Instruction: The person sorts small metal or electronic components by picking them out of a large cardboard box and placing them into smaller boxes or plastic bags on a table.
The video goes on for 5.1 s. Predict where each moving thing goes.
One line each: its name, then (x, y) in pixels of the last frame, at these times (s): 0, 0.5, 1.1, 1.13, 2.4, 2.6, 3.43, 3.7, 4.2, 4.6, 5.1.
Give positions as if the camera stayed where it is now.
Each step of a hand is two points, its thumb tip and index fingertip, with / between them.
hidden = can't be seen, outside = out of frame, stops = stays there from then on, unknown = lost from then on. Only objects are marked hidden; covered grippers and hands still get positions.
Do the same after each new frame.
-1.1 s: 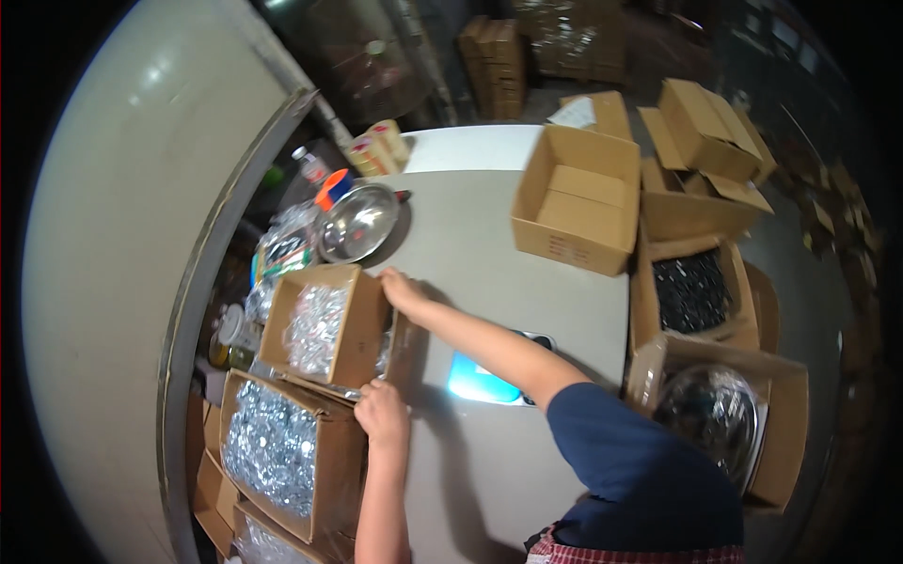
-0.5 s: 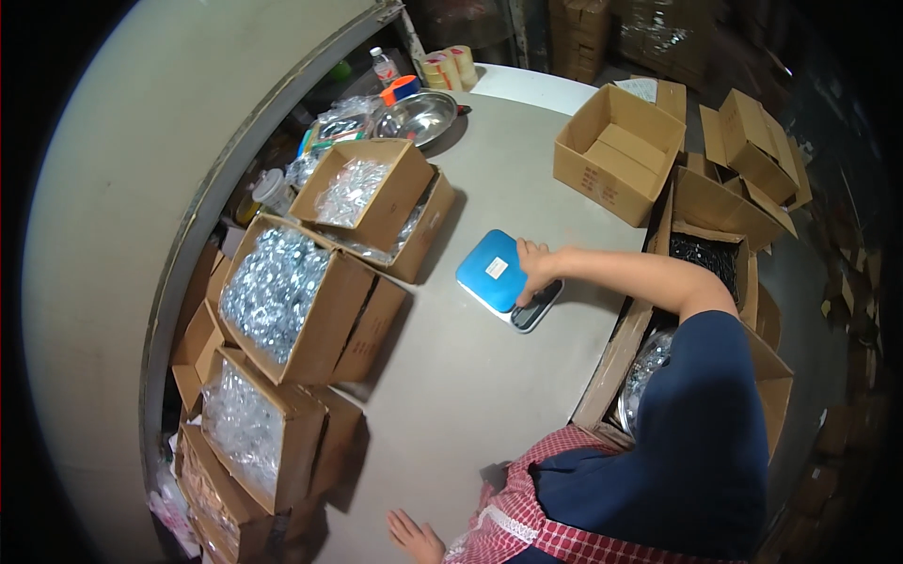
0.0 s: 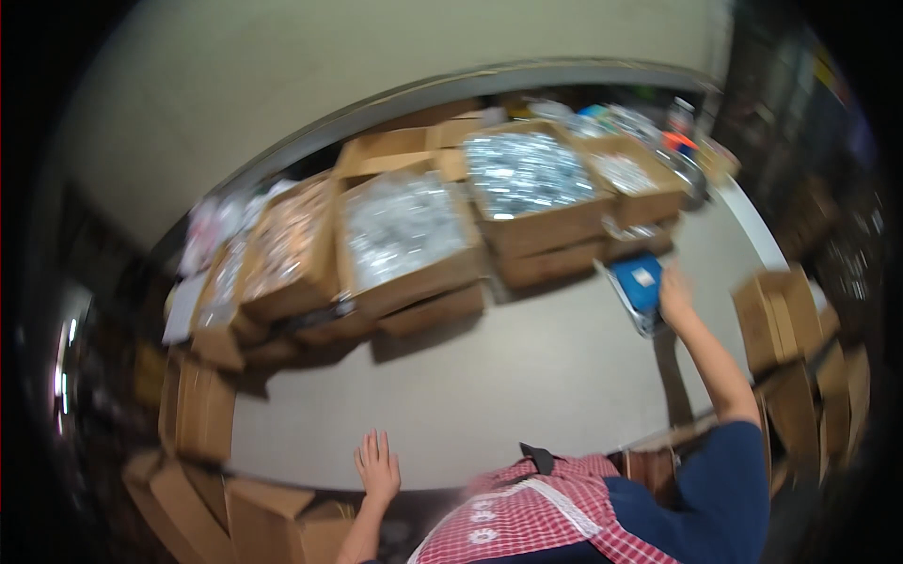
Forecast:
left hand: (397, 456)/(385, 434) (398, 457)/(377, 437) (252, 436)/(228, 430) (234, 434)/(210, 433) (277, 452)/(256, 445) (298, 440)/(277, 433) (298, 440)/(278, 433) (296, 441)/(277, 436) (293, 440)/(284, 435) (230, 435)/(244, 435) (214, 451)/(236, 456)
right hand: (666, 300)/(666, 271) (537, 371)/(536, 335) (358, 494)/(340, 469) (346, 489)/(331, 459) (301, 463)/(294, 441) (305, 459)/(296, 437) (325, 466)/(309, 453) (324, 469)/(310, 457) (277, 417)/(262, 409) (213, 366)/(202, 362) (219, 396)/(215, 394)

